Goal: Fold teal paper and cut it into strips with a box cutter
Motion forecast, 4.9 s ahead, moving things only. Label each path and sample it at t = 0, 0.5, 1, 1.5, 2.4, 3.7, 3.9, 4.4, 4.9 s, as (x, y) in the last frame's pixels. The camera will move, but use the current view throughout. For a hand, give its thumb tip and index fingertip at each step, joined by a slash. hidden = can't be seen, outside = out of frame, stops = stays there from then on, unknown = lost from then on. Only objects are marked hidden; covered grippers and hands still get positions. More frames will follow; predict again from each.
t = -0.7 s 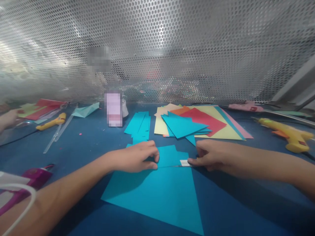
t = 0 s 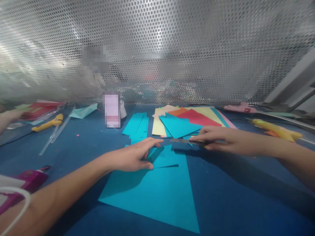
yellow and black box cutter: (193, 142) (189, 163) (185, 169) (181, 170) (182, 172) (175, 170) (174, 170) (173, 170) (169, 170)
left hand: (154, 167)/(165, 142) (153, 166)/(157, 150) (145, 168)/(145, 163) (139, 171)/(145, 163) (139, 171)/(145, 163) (132, 171)/(145, 163) (131, 171)/(145, 163) (133, 169)/(145, 164) (129, 168)/(151, 159)
right hand: (205, 147)/(189, 142) (196, 165)/(179, 164) (192, 173)/(177, 171) (190, 172)/(174, 170) (189, 176)/(172, 175) (189, 174)/(165, 170) (190, 172)/(166, 172) (192, 177)/(162, 169) (188, 179)/(158, 170)

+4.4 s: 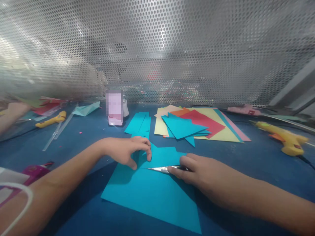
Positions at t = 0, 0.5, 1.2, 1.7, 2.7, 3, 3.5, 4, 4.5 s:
yellow and black box cutter: (177, 169) (173, 170) (169, 171) (165, 172) (184, 178) (184, 178) (184, 178) (186, 178) (197, 144)
folded teal paper triangle: (163, 157) (162, 158) (162, 158) (161, 158) (172, 158) (176, 161) (180, 127) stops
teal paper strip: hidden hidden hidden hidden (158, 150) (151, 128) (145, 124) (145, 129) (141, 130)
left hand: (137, 168)/(149, 162) (133, 166)/(155, 158) (131, 158)/(154, 157) (133, 158)/(155, 159) (165, 149)/(165, 148) (165, 149)/(167, 153) (139, 123)/(134, 118) (145, 129)/(145, 127) (155, 139)/(151, 138)
right hand: (196, 178)/(166, 168) (192, 180)/(163, 169) (184, 180)/(158, 171) (179, 181)/(156, 171) (183, 157)/(177, 153) (191, 165)/(181, 163) (205, 132)/(191, 129) (193, 192)/(184, 173) (206, 148)/(204, 147)

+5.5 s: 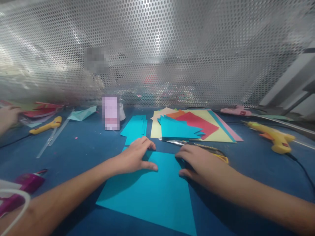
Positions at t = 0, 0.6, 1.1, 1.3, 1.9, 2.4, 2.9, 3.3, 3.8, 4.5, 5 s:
large teal paper sheet: (151, 186) (149, 187) (155, 167) (163, 164) (154, 168) (153, 173) (152, 175) (151, 177) (151, 179) (148, 179) (147, 181)
left hand: (159, 170)/(155, 152) (157, 161)/(154, 156) (150, 147)/(151, 137) (157, 169)/(157, 170) (136, 186)/(146, 171) (138, 187)/(153, 173) (141, 186)/(153, 177) (139, 187)/(151, 184) (140, 187)/(150, 184) (140, 186)/(152, 189) (141, 186)/(151, 191)
right hand: (181, 174)/(178, 162) (179, 182)/(160, 151) (184, 155)/(172, 135) (185, 153)/(168, 145) (176, 178)/(161, 173) (175, 181)/(160, 176) (174, 182)/(158, 179) (174, 187)/(158, 182) (174, 188)/(158, 182) stops

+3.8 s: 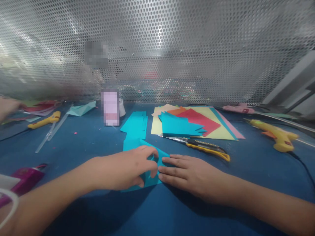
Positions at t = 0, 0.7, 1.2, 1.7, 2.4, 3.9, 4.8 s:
large teal paper sheet: (152, 176) (149, 176) (148, 178) (148, 178) (148, 178) (166, 170) (169, 170)
left hand: (140, 184)/(152, 181) (141, 183)/(153, 186) (141, 183)/(152, 188) (140, 183)/(154, 187) (141, 183)/(153, 189) (157, 171)/(163, 167) (162, 173)/(165, 168)
right hand: (176, 185)/(159, 179) (176, 184)/(158, 180) (176, 183)/(159, 181) (178, 184)/(160, 181) (177, 184)/(157, 182) (185, 163)/(182, 172) unknown

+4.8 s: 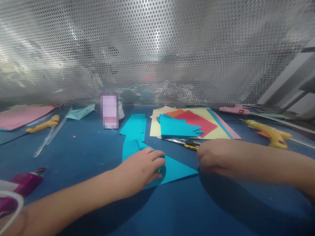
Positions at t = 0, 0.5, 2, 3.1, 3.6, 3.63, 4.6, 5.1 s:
large teal paper sheet: (166, 170) (160, 166) (191, 181) (190, 193) stops
left hand: (160, 174)/(163, 169) (161, 178)/(152, 152) (164, 144)/(160, 141) (165, 146)/(153, 151) (166, 146)/(153, 152) (166, 146)/(153, 152) (162, 142)/(157, 145) (158, 139)/(156, 143)

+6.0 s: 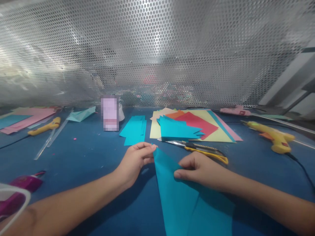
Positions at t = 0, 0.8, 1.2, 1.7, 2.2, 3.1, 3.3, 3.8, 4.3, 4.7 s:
large teal paper sheet: (188, 200) (189, 197) (192, 198) (188, 194) (189, 186) (190, 208) (190, 210) (189, 205) (197, 173) (196, 179)
left hand: (161, 146)/(154, 150) (172, 162)/(157, 171) (174, 172)/(157, 182) (175, 174)/(154, 182) (175, 171)/(155, 184) (182, 178)/(158, 197) (181, 175)/(161, 195) (177, 181)/(160, 194) (159, 170)/(159, 185) (172, 172)/(160, 184)
right hand: (171, 177)/(194, 174) (171, 171)/(195, 171) (172, 169)/(195, 170) (176, 158)/(189, 168) (180, 151)/(195, 163) (171, 173)/(197, 175) (173, 165)/(181, 167) (179, 151)/(192, 161) (198, 119)/(203, 126) (195, 122)/(198, 128)

